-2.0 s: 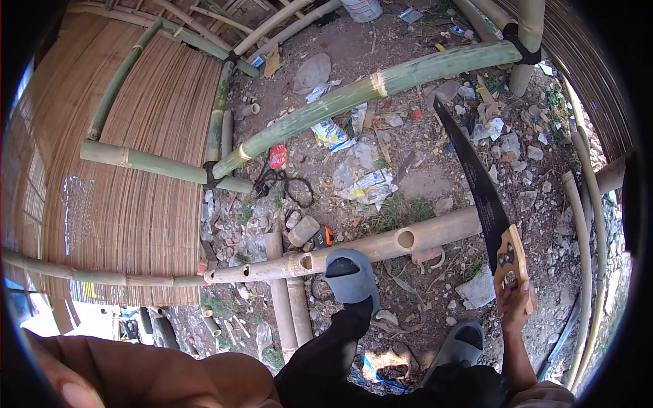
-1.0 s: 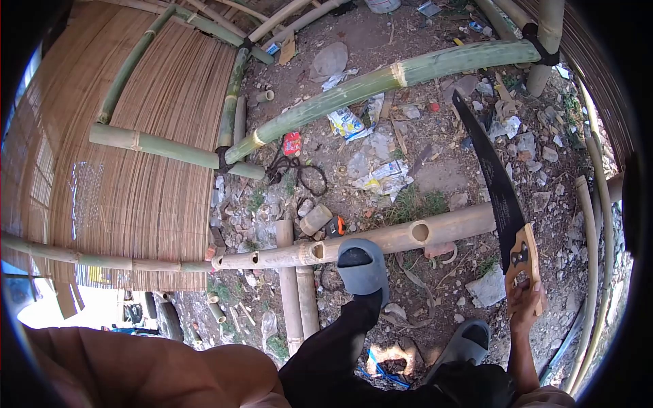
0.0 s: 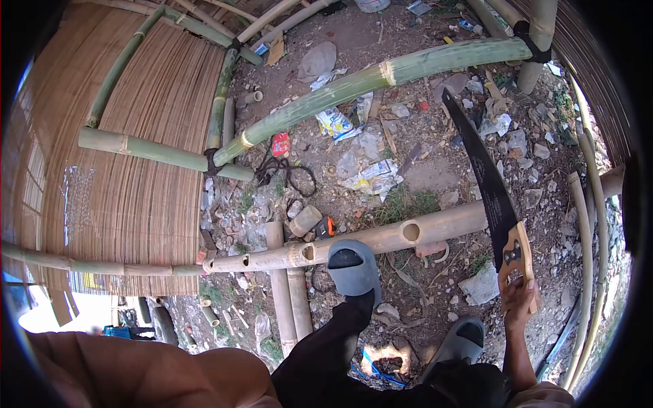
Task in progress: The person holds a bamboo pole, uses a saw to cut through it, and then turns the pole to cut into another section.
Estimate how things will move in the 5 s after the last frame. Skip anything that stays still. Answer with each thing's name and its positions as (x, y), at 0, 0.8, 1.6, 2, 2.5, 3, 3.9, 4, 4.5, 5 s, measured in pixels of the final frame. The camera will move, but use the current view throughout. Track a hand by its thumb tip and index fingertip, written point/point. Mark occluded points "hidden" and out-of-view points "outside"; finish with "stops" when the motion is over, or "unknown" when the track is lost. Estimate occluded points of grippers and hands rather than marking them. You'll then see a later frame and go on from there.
hand saw with wooden handle: (499, 208) (499, 209) (501, 217) (508, 235) (509, 255) (511, 256) (503, 290) (505, 268) (510, 233) (511, 230)
tan bamboo pole with holes: (364, 241) (364, 241) (364, 241) (366, 235) (363, 235) (364, 233) (358, 232) (358, 231) (358, 226) (360, 231)
right hand: (531, 283)/(519, 283) (529, 284)/(514, 290) (525, 283)/(510, 287) (533, 300)/(517, 305) (530, 317)/(515, 328) (536, 315)/(517, 324) (524, 365)/(506, 362) (529, 342)/(509, 342) (527, 295)/(510, 303) (523, 280)/(515, 292)

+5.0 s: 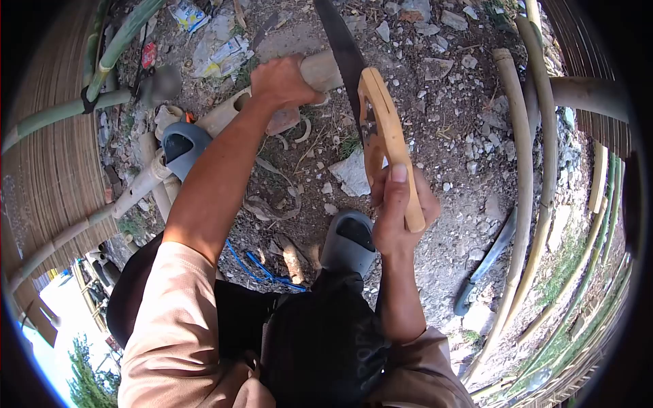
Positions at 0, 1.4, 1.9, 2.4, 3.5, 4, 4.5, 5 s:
hand saw with wooden handle: (360, 87) (373, 140) (357, 76) (384, 158) (380, 158) (374, 136) (385, 169) (370, 120)
right hand: (390, 168)/(381, 185) (408, 253)/(391, 249) (404, 156)/(388, 184) (427, 278)/(403, 261) (414, 259)/(390, 247) (414, 234)/(388, 237) (423, 289)/(398, 277) (408, 216)/(382, 219)

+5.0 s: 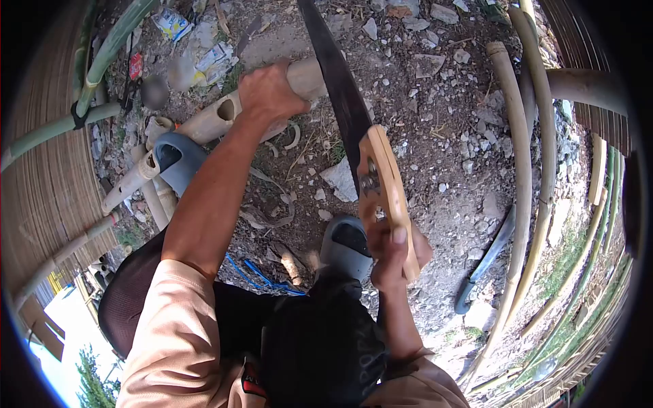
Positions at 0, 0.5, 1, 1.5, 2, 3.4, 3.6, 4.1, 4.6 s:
hand saw with wooden handle: (357, 128) (348, 102) (364, 170) (344, 87) (352, 101) (349, 82) (364, 154) (336, 69) (334, 67)
right hand: (400, 229)/(375, 229) (369, 186)/(364, 205) (404, 272)/(384, 244) (367, 165)/(363, 189) (385, 183)/(372, 200) (372, 136)/(359, 157) (400, 262)/(382, 256) (382, 133)/(361, 150) (412, 137)/(386, 146)

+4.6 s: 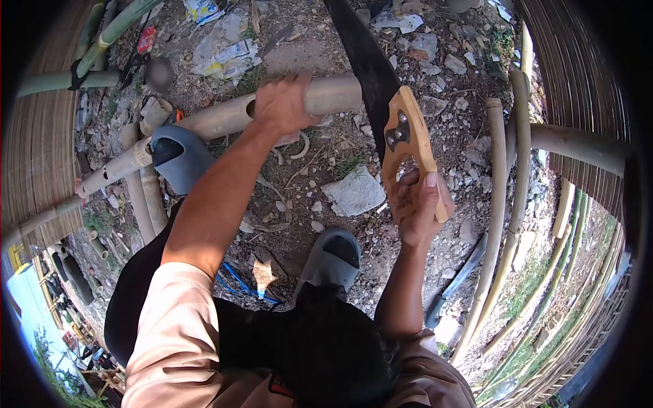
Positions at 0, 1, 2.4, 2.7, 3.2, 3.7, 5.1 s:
hand saw with wooden handle: (386, 100) (417, 152) (393, 131) (394, 137) (396, 149) (400, 199) (407, 198)
tan bamboo pole with holes: (216, 120) (216, 115) (228, 118) (231, 114) (231, 111) (230, 112) (225, 123)
left hand: (317, 121)/(309, 82) (321, 114)/(315, 79) (328, 115)/(326, 81) (328, 122)/(328, 91) (330, 117)/(329, 85) (328, 123)/(324, 90) (343, 128)/(338, 89)
right hand: (438, 169)/(410, 172) (458, 257)/(426, 246) (425, 202)/(395, 217) (423, 210)/(396, 224) (419, 227)/(395, 242) (426, 283)/(397, 278) (413, 294)/(401, 288)

